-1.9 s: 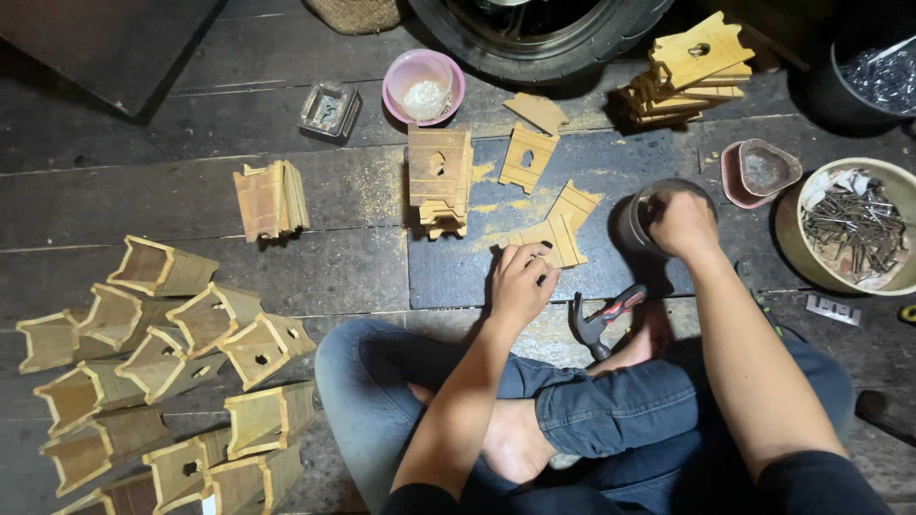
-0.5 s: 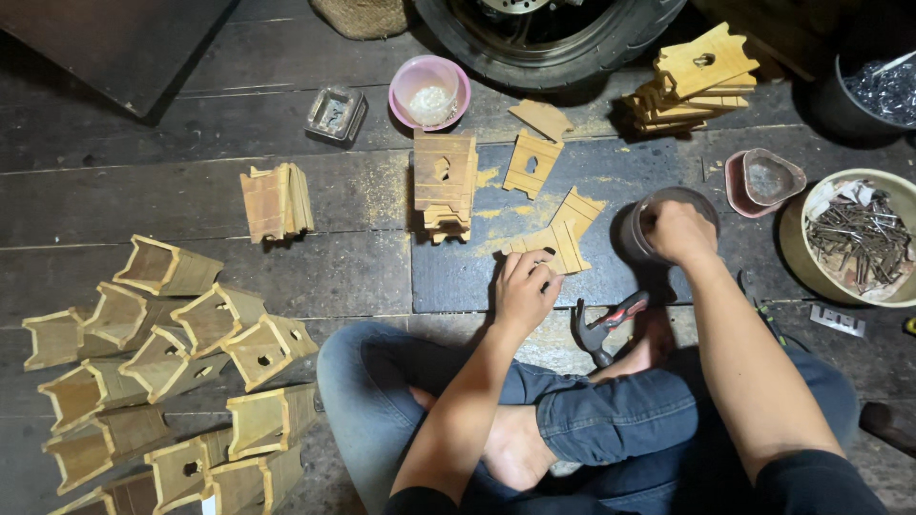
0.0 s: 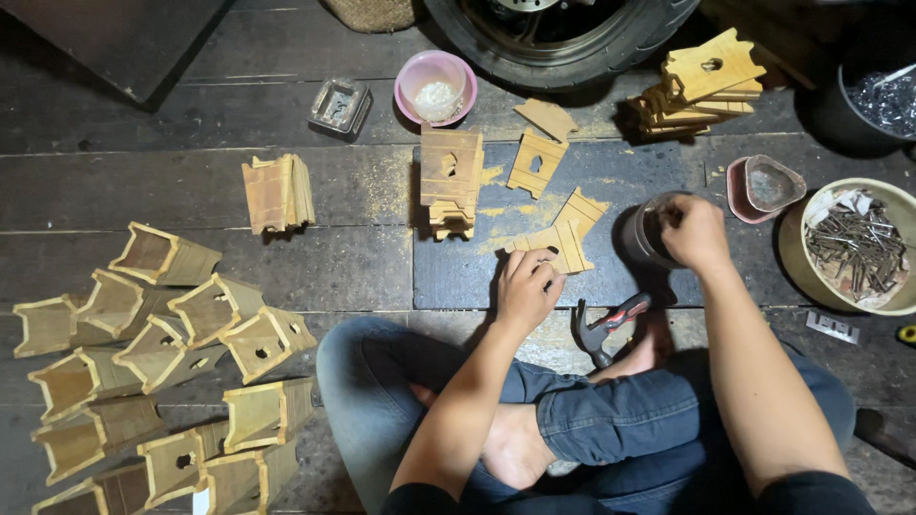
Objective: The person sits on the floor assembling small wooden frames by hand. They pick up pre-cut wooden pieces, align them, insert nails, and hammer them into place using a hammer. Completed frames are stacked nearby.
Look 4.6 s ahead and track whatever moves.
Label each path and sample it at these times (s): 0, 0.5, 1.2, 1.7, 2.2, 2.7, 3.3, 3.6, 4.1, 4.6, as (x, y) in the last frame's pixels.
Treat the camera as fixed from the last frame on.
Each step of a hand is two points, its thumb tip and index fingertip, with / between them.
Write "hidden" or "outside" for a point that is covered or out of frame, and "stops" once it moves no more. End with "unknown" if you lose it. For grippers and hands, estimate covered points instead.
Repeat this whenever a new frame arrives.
claw hammer with red and black handle: (608, 322) (608, 322) (608, 322) (608, 322) (608, 322) (608, 322) (602, 329) (646, 281) (607, 287) (613, 289)
right hand: (666, 218)/(662, 210) (593, 251)/(590, 249) (584, 264)/(583, 260) (585, 270)/(587, 266) (582, 273)/(580, 270) (606, 278)/(607, 262) (637, 334)/(629, 320) (650, 302)/(655, 295) (618, 316)/(609, 285) (622, 323)/(618, 298)

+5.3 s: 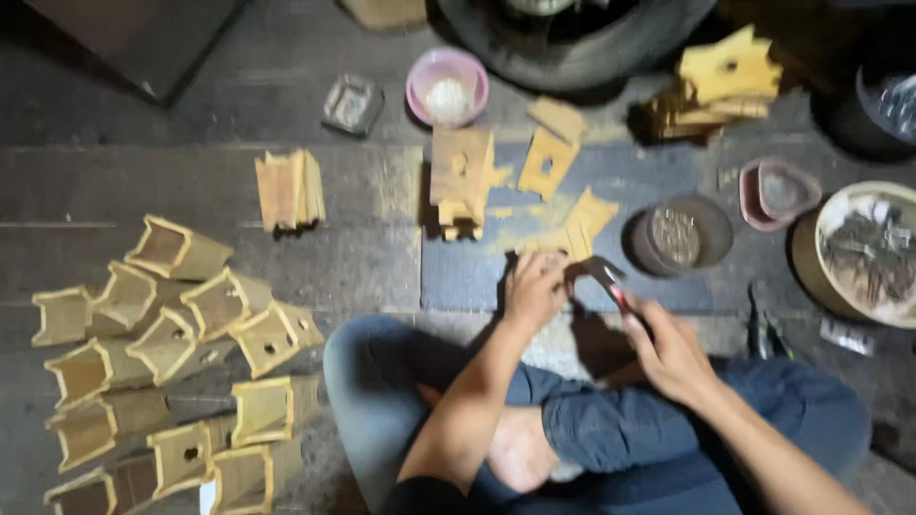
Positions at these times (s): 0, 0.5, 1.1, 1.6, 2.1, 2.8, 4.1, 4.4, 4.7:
claw hammer with red and black handle: (614, 289) (617, 288) (619, 288) (637, 288) (621, 286) (619, 285) (623, 359) stops
partly assembled wooden frame: (552, 245) (559, 244) (556, 245) (561, 245) (559, 245) (558, 243) (554, 248) (568, 248) (581, 252)
left hand: (571, 283)/(559, 282) (564, 276)/(559, 281) (564, 277)/(559, 284) (566, 281)/(559, 281) (571, 277)/(561, 282) (569, 276)/(560, 283) (537, 268)/(527, 259) (547, 277)/(538, 270) (552, 277)/(545, 278)
right hand: (631, 320)/(627, 301) (630, 318)/(627, 298) (632, 316)/(628, 299) (651, 318)/(651, 296) (633, 314)/(627, 299) (632, 318)/(628, 303) (684, 241)/(684, 237) (687, 240)/(692, 241) (677, 245)/(681, 237)

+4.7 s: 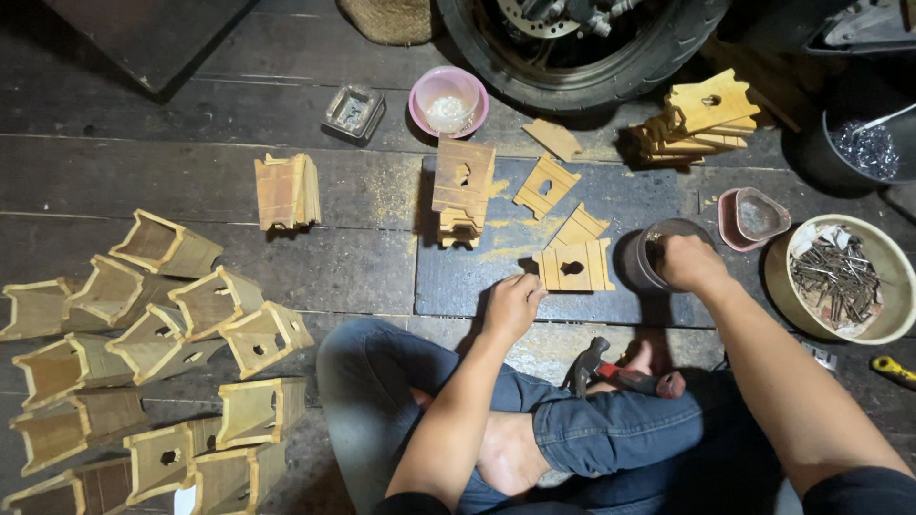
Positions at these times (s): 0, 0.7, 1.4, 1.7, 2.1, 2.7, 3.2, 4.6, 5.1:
right hand: (662, 263)/(664, 256) (679, 247)/(684, 241) (671, 259)/(668, 253) (655, 260)/(654, 253) (651, 263)/(649, 253) (682, 238)/(681, 230) (638, 266)/(624, 251) (569, 288)/(559, 271) (571, 287)/(565, 274)

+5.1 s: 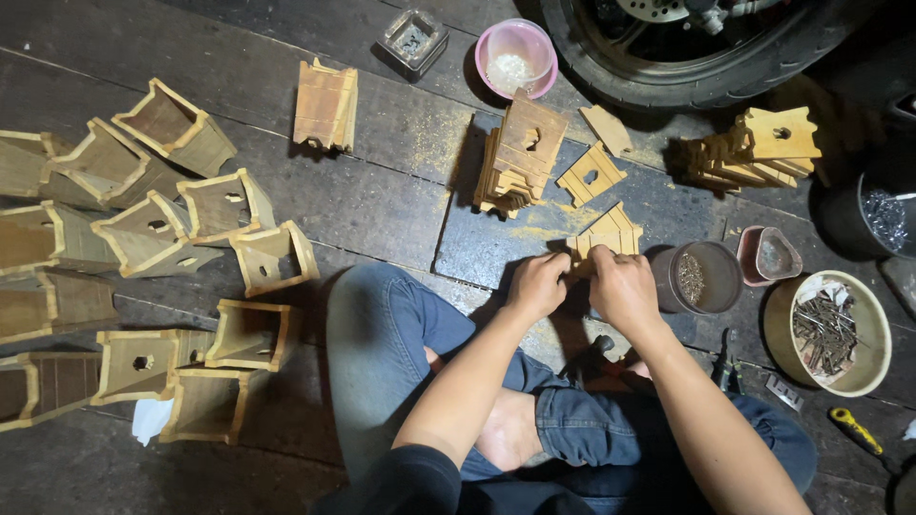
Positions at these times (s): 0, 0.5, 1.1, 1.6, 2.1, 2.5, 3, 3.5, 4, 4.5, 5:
claw hammer with red and black handle: (608, 359) (608, 359) (608, 359) (608, 359) (608, 359) (607, 360) (605, 362) (641, 309) (636, 293) (615, 295) (628, 287)
right hand: (597, 279)/(596, 265) (599, 279)/(599, 259) (601, 283)/(611, 263) (591, 280)/(602, 258) (589, 275)/(587, 262) (580, 307)/(582, 271) (603, 362)/(614, 341) (641, 329)/(637, 310) (640, 307)/(630, 326) (616, 303)/(610, 318) (631, 302)/(624, 317)

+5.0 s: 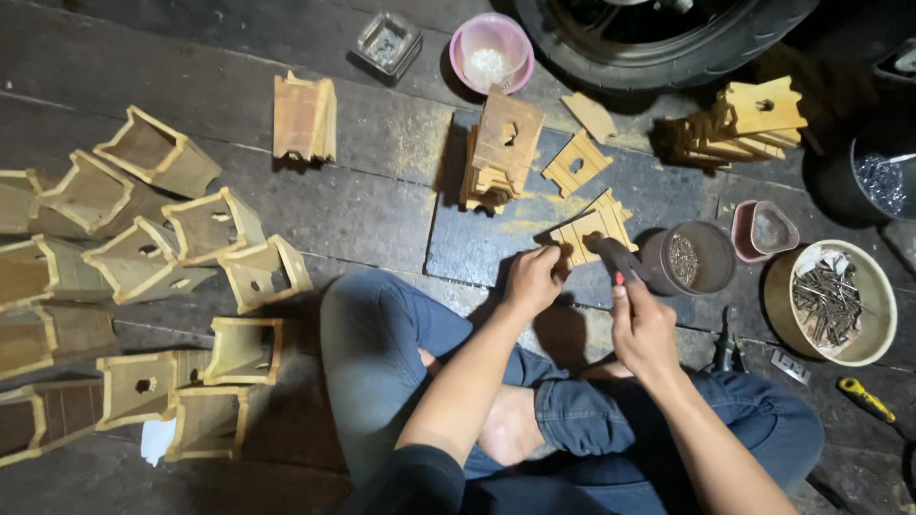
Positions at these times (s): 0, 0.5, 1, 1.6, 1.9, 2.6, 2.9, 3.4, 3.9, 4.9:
claw hammer with red and black handle: (620, 273) (610, 273) (608, 278) (614, 278) (617, 276) (621, 272) (622, 267) (612, 270) (613, 291) (588, 354)
partly assembled wooden frame: (591, 236) (592, 232) (592, 235) (592, 237) (594, 236) (595, 235) (594, 233) (593, 230) (594, 235) (571, 245)
left hand: (559, 274)/(554, 269) (558, 272)/(554, 266) (557, 275)/(555, 269) (558, 275)/(557, 269) (562, 271)/(555, 271) (562, 268)/(558, 267) (563, 269)/(557, 266) (566, 266)/(561, 266) (565, 269)/(559, 273) (550, 236)/(545, 219)
right hand: (621, 289)/(616, 304) (613, 289)/(608, 292) (610, 291)/(606, 302) (615, 297)/(611, 315) (618, 297)/(614, 316) (626, 291)/(620, 309) (625, 290)/(624, 312) (612, 282)/(608, 295) (614, 290)/(607, 300) (667, 259)/(670, 255)

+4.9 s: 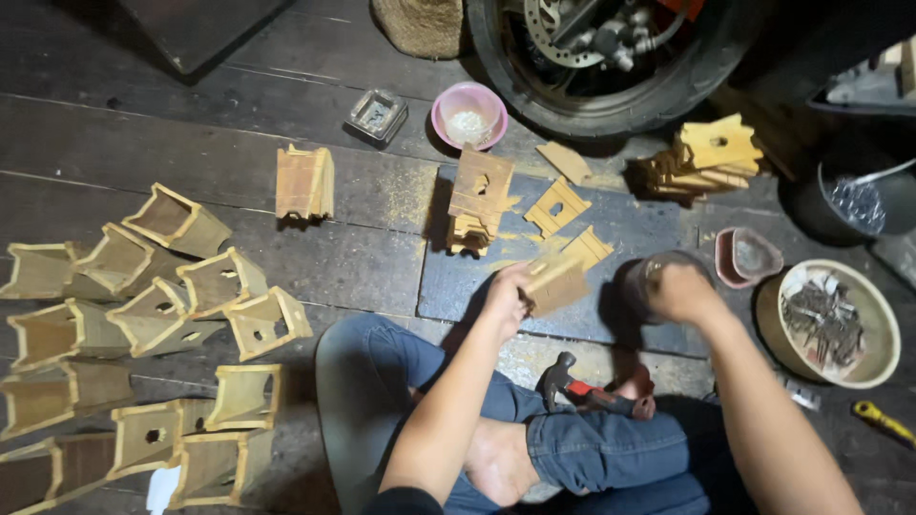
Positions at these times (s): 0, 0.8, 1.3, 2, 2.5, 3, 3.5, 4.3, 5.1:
left hand: (531, 276)/(526, 261) (535, 302)/(548, 271) (538, 295)/(546, 273) (533, 297)/(542, 272) (535, 296)/(544, 274) (530, 295)/(539, 273) (540, 300)/(542, 271) stops
right hand: (647, 290)/(651, 287) (655, 279)/(662, 276) (673, 278)/(669, 266) (644, 291)/(641, 286) (644, 283)/(651, 279) (651, 276)/(651, 277) (631, 275)/(628, 273) (564, 315)/(563, 303) (564, 319)/(560, 305)

